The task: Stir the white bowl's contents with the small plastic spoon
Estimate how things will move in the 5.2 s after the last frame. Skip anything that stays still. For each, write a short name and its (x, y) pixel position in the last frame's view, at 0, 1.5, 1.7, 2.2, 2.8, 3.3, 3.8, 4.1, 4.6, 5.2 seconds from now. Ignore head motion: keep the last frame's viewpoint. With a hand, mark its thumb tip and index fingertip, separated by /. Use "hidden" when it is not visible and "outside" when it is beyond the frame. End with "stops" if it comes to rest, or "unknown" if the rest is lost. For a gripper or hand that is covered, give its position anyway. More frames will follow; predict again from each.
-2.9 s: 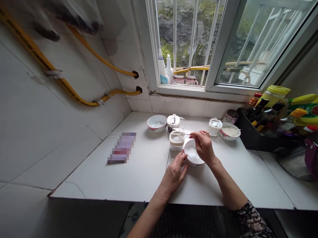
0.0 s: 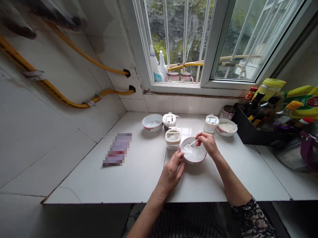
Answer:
small white plastic spoon: (192, 143) (195, 144) (195, 146) (193, 146) (190, 147) (193, 142) (181, 133) (188, 134) (192, 146) (193, 144)
right hand: (198, 138)/(196, 139) (202, 137)/(199, 139) (199, 140)/(196, 143) (200, 138)/(197, 140) (196, 141)/(193, 143) (201, 136)/(198, 137) (189, 134)/(186, 135) (197, 133)/(193, 135) (197, 141)/(193, 143) (200, 138)/(196, 139)

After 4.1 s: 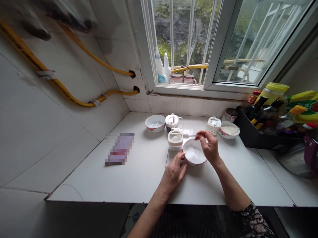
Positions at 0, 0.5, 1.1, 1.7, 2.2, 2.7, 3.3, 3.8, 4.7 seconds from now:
small white plastic spoon: (191, 136) (194, 148) (195, 146) (195, 145) (187, 133) (194, 139) (194, 146) (193, 140) (196, 146)
right hand: (200, 135)/(195, 136) (199, 143)/(196, 145) (202, 140)/(199, 141) (202, 140)/(199, 141) (195, 131)/(192, 132) (203, 134)/(200, 136) (200, 141)/(197, 142) (201, 136)/(199, 137) (202, 141)/(199, 144)

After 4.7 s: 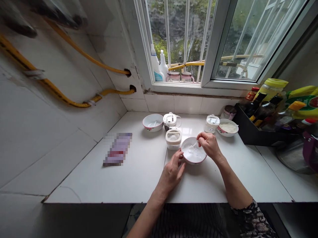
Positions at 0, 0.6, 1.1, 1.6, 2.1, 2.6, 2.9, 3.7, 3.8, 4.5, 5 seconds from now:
small white plastic spoon: (195, 145) (193, 144) (189, 132) (190, 136) (191, 145) (193, 143) (190, 135) (194, 145) (193, 145) (191, 147) (193, 144)
right hand: (200, 139)/(197, 143) (200, 138)/(197, 139) (198, 130)/(195, 131) (198, 133)/(194, 135) (196, 140)/(193, 143) (201, 137)/(198, 138) (199, 132)/(197, 133) (200, 139)/(196, 142) (198, 142)/(194, 144) (197, 141)/(194, 142) (200, 139)/(197, 140)

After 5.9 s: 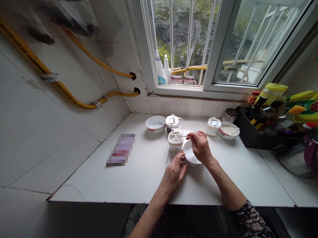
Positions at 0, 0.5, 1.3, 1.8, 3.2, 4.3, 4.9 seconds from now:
small white plastic spoon: (183, 136) (195, 144) (195, 145) (196, 140) (193, 150) (195, 149) (196, 143)
right hand: (190, 137)/(186, 138) (202, 139)/(199, 142) (202, 140)/(199, 141) (204, 137)/(202, 137) (197, 145)/(196, 149) (201, 146)/(201, 150) (203, 142)/(201, 145)

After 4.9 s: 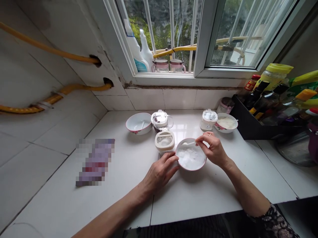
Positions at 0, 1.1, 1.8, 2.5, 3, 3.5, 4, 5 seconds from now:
small white plastic spoon: (190, 143) (194, 149) (192, 148) (191, 151) (191, 149) (192, 147) stops

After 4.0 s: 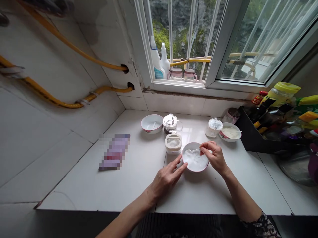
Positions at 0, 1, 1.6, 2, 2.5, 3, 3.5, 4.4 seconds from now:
small white plastic spoon: (195, 151) (194, 150) (195, 151) (193, 145) (182, 141) (195, 152) (195, 150) (180, 142)
right hand: (201, 147)/(200, 151) (201, 147)/(200, 151) (202, 146)/(202, 149) (202, 142)/(202, 144) (193, 145)/(189, 145) (201, 148)/(200, 153) (203, 145)/(202, 147) (189, 145)/(185, 146)

